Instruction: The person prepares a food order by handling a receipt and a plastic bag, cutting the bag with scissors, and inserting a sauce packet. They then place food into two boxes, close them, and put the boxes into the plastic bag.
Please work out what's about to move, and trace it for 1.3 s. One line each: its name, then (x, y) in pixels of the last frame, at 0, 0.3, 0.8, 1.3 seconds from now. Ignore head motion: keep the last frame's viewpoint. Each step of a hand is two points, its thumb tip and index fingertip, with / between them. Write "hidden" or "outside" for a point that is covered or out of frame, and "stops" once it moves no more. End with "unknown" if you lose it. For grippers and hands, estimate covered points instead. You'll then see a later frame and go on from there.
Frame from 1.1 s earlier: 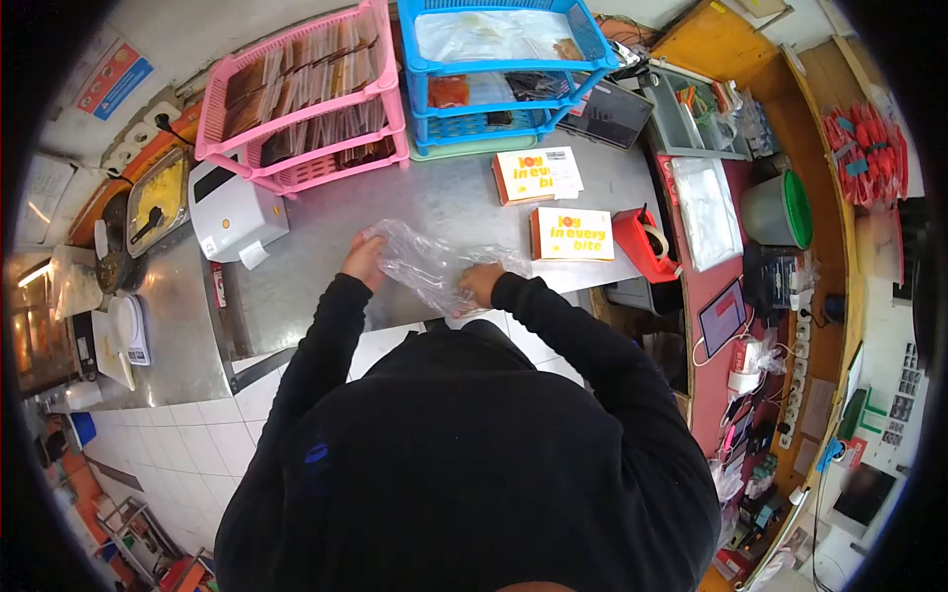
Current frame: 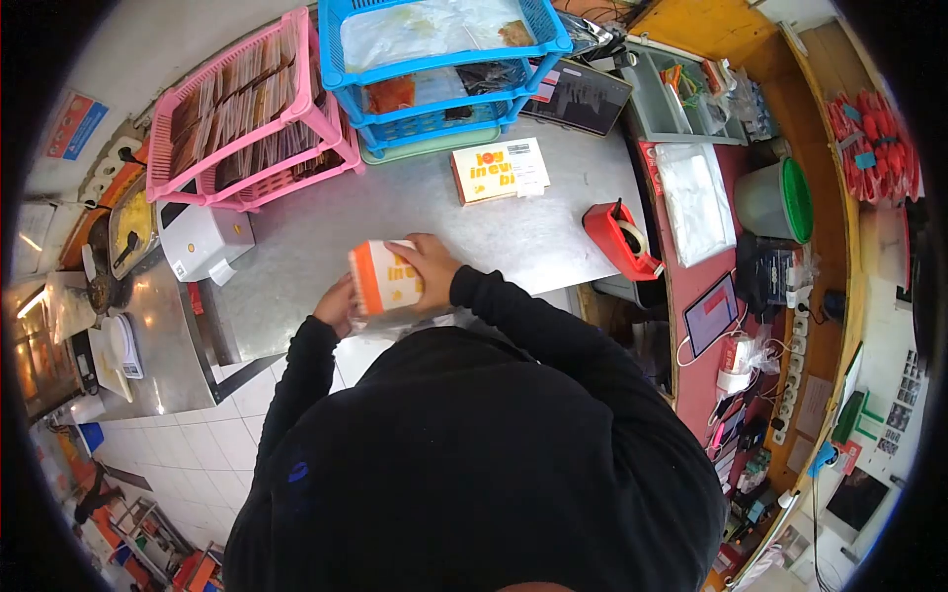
clear plastic bag: (403, 314) (422, 278) (402, 256) (406, 293)
white and orange food box: (391, 277) (434, 284) (423, 257) hidden
white and orange food box with receipt: (499, 170) (499, 170) (491, 169) (374, 271)
left hand: (355, 280)/(366, 275) (366, 271)/(370, 262) (346, 257)/(337, 237) (324, 270)/(348, 264)
right hand: (418, 305)/(390, 248) (452, 313)/(419, 265) (503, 191)/(472, 145) (415, 309)/(371, 240)

